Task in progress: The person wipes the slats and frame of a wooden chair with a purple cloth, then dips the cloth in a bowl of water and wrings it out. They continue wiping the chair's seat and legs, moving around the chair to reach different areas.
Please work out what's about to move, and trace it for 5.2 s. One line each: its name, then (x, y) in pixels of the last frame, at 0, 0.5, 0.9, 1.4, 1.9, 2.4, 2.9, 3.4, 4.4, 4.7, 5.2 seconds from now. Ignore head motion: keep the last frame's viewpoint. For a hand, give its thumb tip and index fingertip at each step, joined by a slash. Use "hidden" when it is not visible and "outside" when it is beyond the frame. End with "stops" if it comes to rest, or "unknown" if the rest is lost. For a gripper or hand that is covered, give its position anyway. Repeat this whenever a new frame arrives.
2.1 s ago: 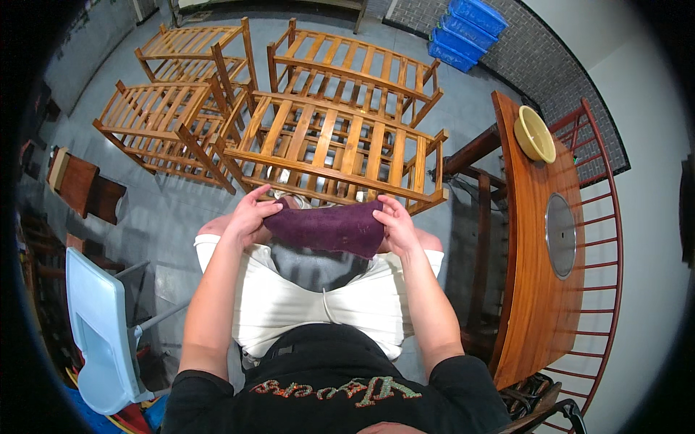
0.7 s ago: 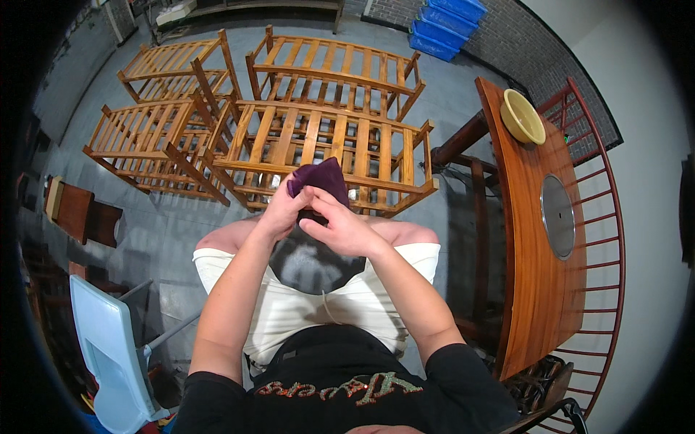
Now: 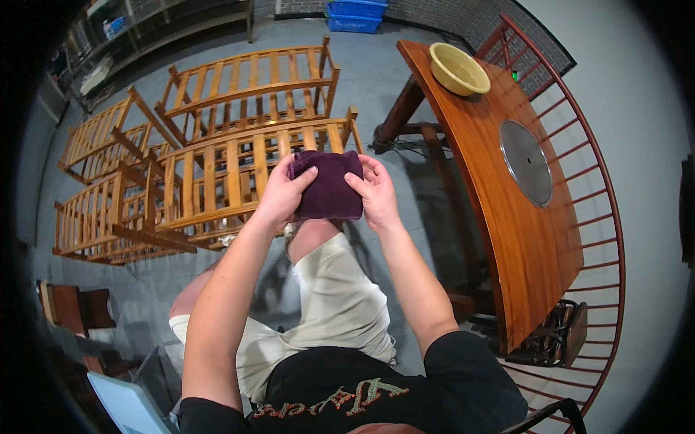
purple cloth: (327, 186) (374, 170) (367, 177) (367, 165) (365, 160) (363, 157) (358, 140) (359, 143) (353, 111) (354, 114) (374, 119)
left hand: (315, 167)/(315, 159) (366, 164)/(360, 147) (351, 200)/(356, 166) (347, 194)/(354, 160) (348, 195)/(357, 171) (349, 191)/(358, 174) (350, 194)/(355, 174) (354, 197)/(351, 156) stops
right hand: (348, 176)/(355, 158) (382, 166)/(393, 154) (364, 177)/(378, 167) (372, 153)/(377, 156) (361, 164)/(375, 164) (358, 149)/(370, 153) (350, 128)/(361, 132) (353, 143)/(365, 138) (355, 102)/(353, 100) (351, 109)/(352, 103) (380, 109)/(376, 109)

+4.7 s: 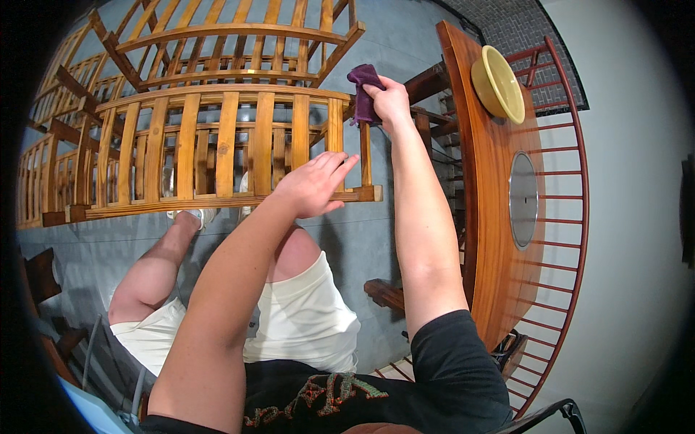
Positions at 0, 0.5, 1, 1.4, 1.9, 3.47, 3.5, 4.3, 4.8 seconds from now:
purple cloth: (364, 92) (384, 103) (353, 97) (372, 170) (364, 191) (194, 86) (187, 86) (120, 100) (93, 102)
left hand: (340, 202)/(354, 156) (342, 201)/(356, 156) (340, 202)/(346, 170) (339, 203)/(342, 175) (329, 205)/(344, 169) (190, 209)/(204, 166) (190, 208)/(204, 165) (191, 207)/(200, 164) (195, 208)/(205, 169)
right hand: (363, 85)/(365, 77) (397, 95)/(389, 91) (361, 104)/(358, 88) (383, 180)/(376, 165) (378, 204)/(375, 181) (187, 94)/(187, 81) (180, 95)/(180, 81) (113, 106)/(116, 98) (99, 104)/(90, 98)

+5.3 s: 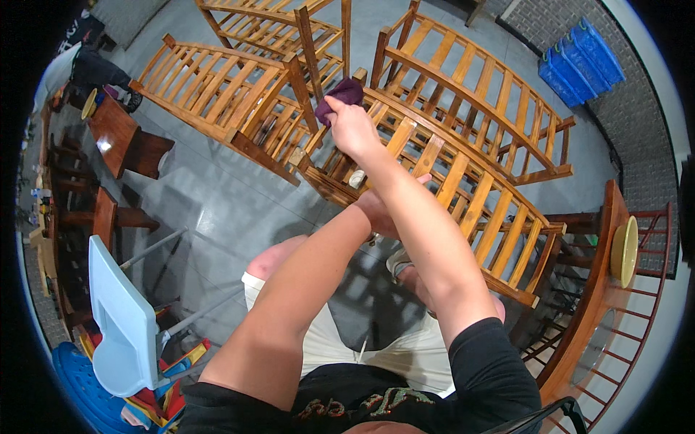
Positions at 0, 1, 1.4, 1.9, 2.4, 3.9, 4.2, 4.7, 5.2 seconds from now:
purple cloth: (340, 99) (312, 139) (336, 102) (324, 126) (371, 92) (301, 154) (336, 150) (292, 154) (315, 161)
left hand: (426, 219)/(443, 209) (421, 220)/(440, 213) (428, 220)/(439, 204) (414, 219)/(444, 215) (405, 234)/(421, 208) (416, 216)/(443, 207) (418, 227)/(436, 194) (414, 215)/(442, 208) (412, 220)/(440, 206)
right hand: (329, 113)/(329, 98) (311, 119)/(323, 129) (329, 93)/(339, 100) (312, 124)/(315, 121) (370, 94)/(365, 86) (317, 172)/(307, 163) (353, 158)/(341, 153) (313, 175)/(294, 169) (333, 178)/(320, 169)

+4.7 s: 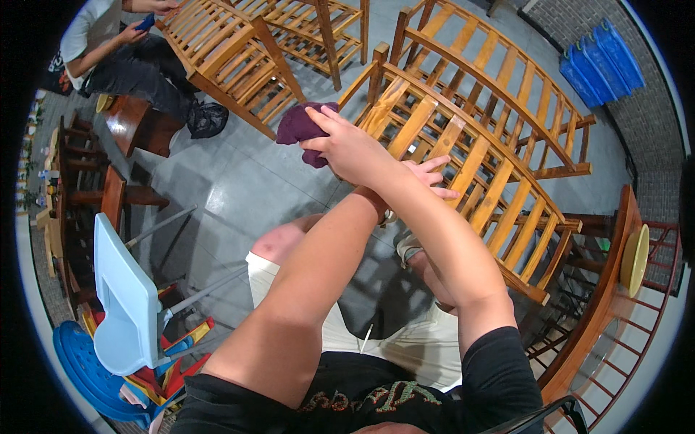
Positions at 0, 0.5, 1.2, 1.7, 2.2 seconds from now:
purple cloth: (305, 130) (330, 138) (332, 143) (341, 167) (324, 201)
left hand: (429, 200)/(458, 195) (426, 205)/(456, 193) (347, 201)/(351, 182) (332, 175)/(327, 166) (310, 200)/(310, 188)
right hand: (327, 153)/(307, 146) (347, 157)/(334, 147) (344, 160)/(335, 137) (344, 208)/(336, 176) (344, 213)/(354, 196)

